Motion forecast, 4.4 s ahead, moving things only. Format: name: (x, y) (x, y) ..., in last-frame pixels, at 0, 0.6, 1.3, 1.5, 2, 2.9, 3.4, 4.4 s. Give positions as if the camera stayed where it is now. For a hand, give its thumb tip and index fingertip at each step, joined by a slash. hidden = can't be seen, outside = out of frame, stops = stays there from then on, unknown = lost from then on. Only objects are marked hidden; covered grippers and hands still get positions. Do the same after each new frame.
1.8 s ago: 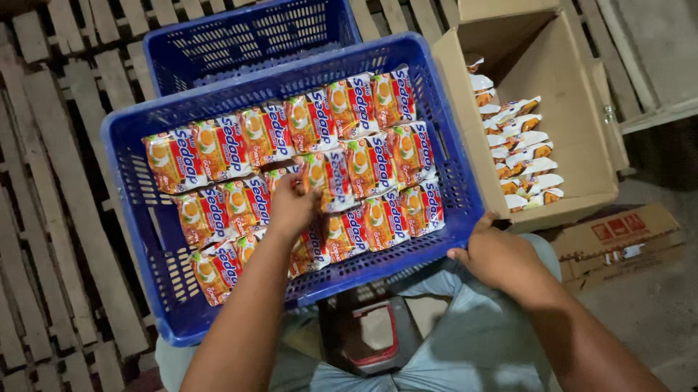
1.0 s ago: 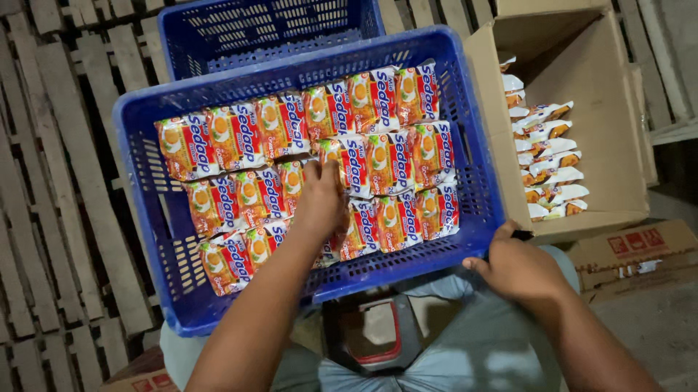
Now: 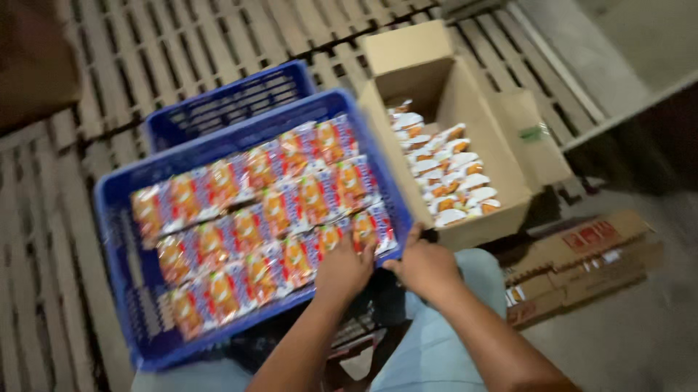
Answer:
Mie Sedaap noodle packet: (447, 135) (447, 135) (443, 135) (435, 140) (435, 143) (409, 252) (333, 293) (231, 250)
left hand: (369, 244)/(352, 235) (371, 246)/(361, 255) (368, 249)/(360, 253) (364, 252)/(359, 252) (365, 248)/(360, 252) (355, 272)/(364, 262) (324, 311)/(306, 266) (221, 252)/(200, 242)
right hand: (385, 263)/(420, 227) (381, 271)/(414, 229) (459, 145)/(448, 136) (452, 147)/(444, 133) (460, 149)/(451, 146) (437, 316)/(446, 316) (358, 357)/(364, 346) (370, 273)/(416, 232)

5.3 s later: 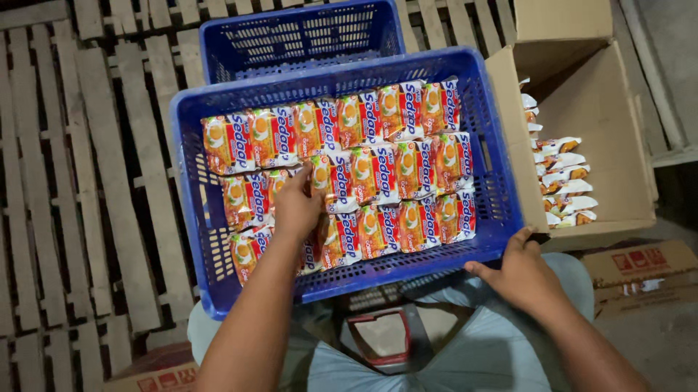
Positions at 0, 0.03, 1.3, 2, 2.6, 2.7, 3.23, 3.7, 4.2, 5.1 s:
Mie Sedaap noodle packet: (558, 146) (558, 146) (558, 146) (558, 146) (534, 148) (527, 148) (576, 153) (547, 238) (509, 288) (321, 258)
left hand: (323, 194)/(311, 168) (323, 195)/(311, 168) (481, 239)/(470, 242) (457, 241)/(452, 241) (470, 239)/(461, 244) (474, 238)/(465, 242) (481, 236)/(472, 239) (513, 255)/(499, 223) (514, 281)/(491, 235) (292, 260)/(287, 260)
right hand: (470, 264)/(529, 230) (470, 264)/(528, 230) (487, 269)/(514, 226) (493, 255)/(506, 232) (564, 157)/(550, 159) (555, 157)/(543, 150) (609, 179)/(600, 173) (568, 287)/(577, 293) (534, 315)/(533, 289) (485, 268)/(537, 237)

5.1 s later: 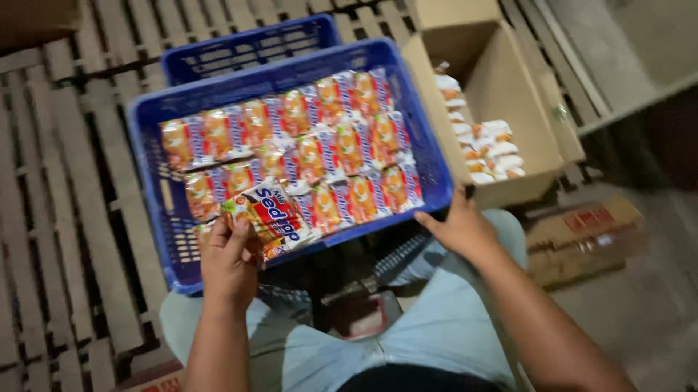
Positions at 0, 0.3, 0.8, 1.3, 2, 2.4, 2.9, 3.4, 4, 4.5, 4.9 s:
Mie Sedaap noodle packet: (270, 219) (224, 207) (242, 186) (241, 184) stops
Mie Sedaap noodle packet: (493, 130) (493, 130) (493, 130) (493, 130) (493, 130) (493, 130) (493, 130) (493, 130) (490, 124) (517, 119) (500, 188)
left hand: (245, 222)/(241, 225) (209, 207)/(204, 203) (224, 183)/(217, 179) (225, 201)/(219, 171) (321, 190)/(305, 166) (403, 207)/(397, 205) (402, 198)/(394, 205) (388, 210)/(383, 212) (385, 213)/(381, 211) (393, 204)/(387, 207) (417, 216)/(408, 194)
right hand: (418, 215)/(462, 186) (409, 229)/(456, 187) (420, 234)/(462, 185) (423, 235)/(465, 187) (418, 233)/(458, 186) (419, 225)/(455, 184) (426, 225)/(450, 187) (509, 144)/(511, 154) (486, 132)/(479, 135) (531, 136)/(531, 134) (517, 228)/(513, 222)

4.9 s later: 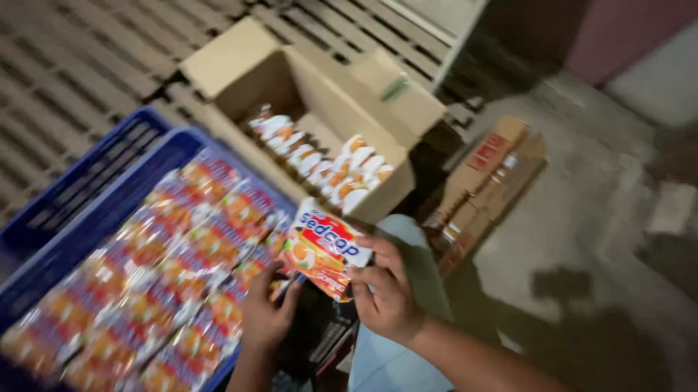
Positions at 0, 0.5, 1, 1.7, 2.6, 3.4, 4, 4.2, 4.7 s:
Mie Sedaap noodle packet: (324, 250) (282, 348) (196, 379) outside outside (77, 384) stops
left hand: (297, 285)/(282, 263) (256, 360)/(261, 346) outside outside outside/(48, 371) (166, 343)/(155, 349) (289, 265)/(290, 269) (289, 265)/(287, 262) (290, 270)/(292, 268)
right hand: (360, 279)/(353, 276) (324, 390)/(321, 386) (314, 298)/(317, 280) (298, 265)/(320, 215) (298, 274)/(320, 219) (298, 271)/(319, 222) (328, 296)/(312, 251) (328, 286)/(313, 268) (350, 138)/(347, 136)

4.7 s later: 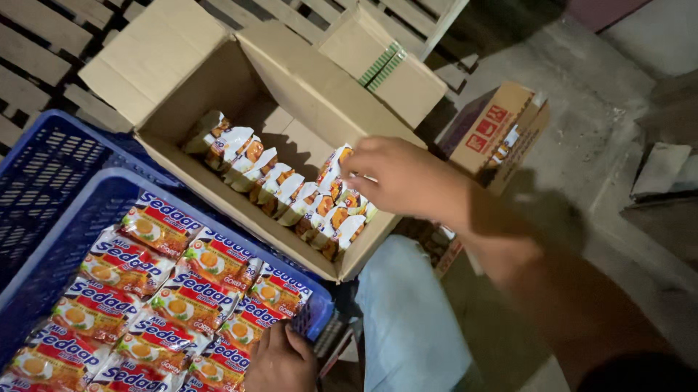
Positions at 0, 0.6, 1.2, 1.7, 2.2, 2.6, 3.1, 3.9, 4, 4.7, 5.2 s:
Mie Sedaap noodle packet: (335, 166) (332, 158) (335, 174) outside outside outside (249, 325) (276, 290) stops
left hand: (288, 329)/(289, 322) (286, 329)/(289, 324) (289, 329)/(290, 336) outside outside outside (228, 338)/(220, 330) (261, 296)/(263, 305) (264, 300)/(265, 303) (278, 348)/(266, 334) (281, 338)/(278, 337)
right hand: (349, 181)/(343, 173) (345, 190)/(331, 185) (370, 194)/(342, 173) outside outside (324, 318)/(331, 308) (330, 293)/(333, 301) (334, 297)/(337, 312) (334, 299)/(337, 314) (329, 307)/(335, 324) (333, 311)/(349, 327)

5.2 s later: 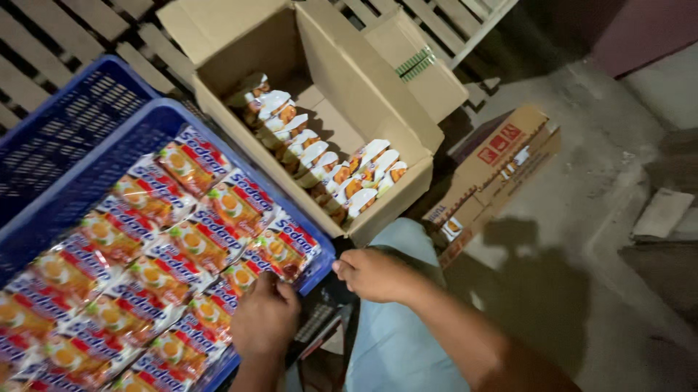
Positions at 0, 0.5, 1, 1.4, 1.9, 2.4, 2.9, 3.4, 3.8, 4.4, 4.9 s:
Mie Sedaap noodle packet: (369, 154) (369, 154) (356, 158) (358, 146) (340, 287) (292, 385) (281, 373) (172, 348) (229, 286) (245, 281) (237, 282)
left hand: (282, 285)/(278, 286) (279, 285)/(274, 289) (279, 282)/(276, 284) (282, 280)/(276, 290) (271, 319)/(267, 297) outside/(238, 368) outside/(233, 383) (160, 385)/(130, 363) (217, 311)/(203, 290) (227, 306)/(223, 280) (242, 304)/(230, 280)
right hand: (335, 264)/(348, 282) (409, 167)/(397, 166) (374, 163)/(367, 168) (404, 164)/(375, 145) (396, 320)/(390, 315) outside outside/(331, 367) (329, 248)/(334, 257) (331, 247)/(340, 266) (334, 247)/(341, 266) (324, 247)/(334, 264)

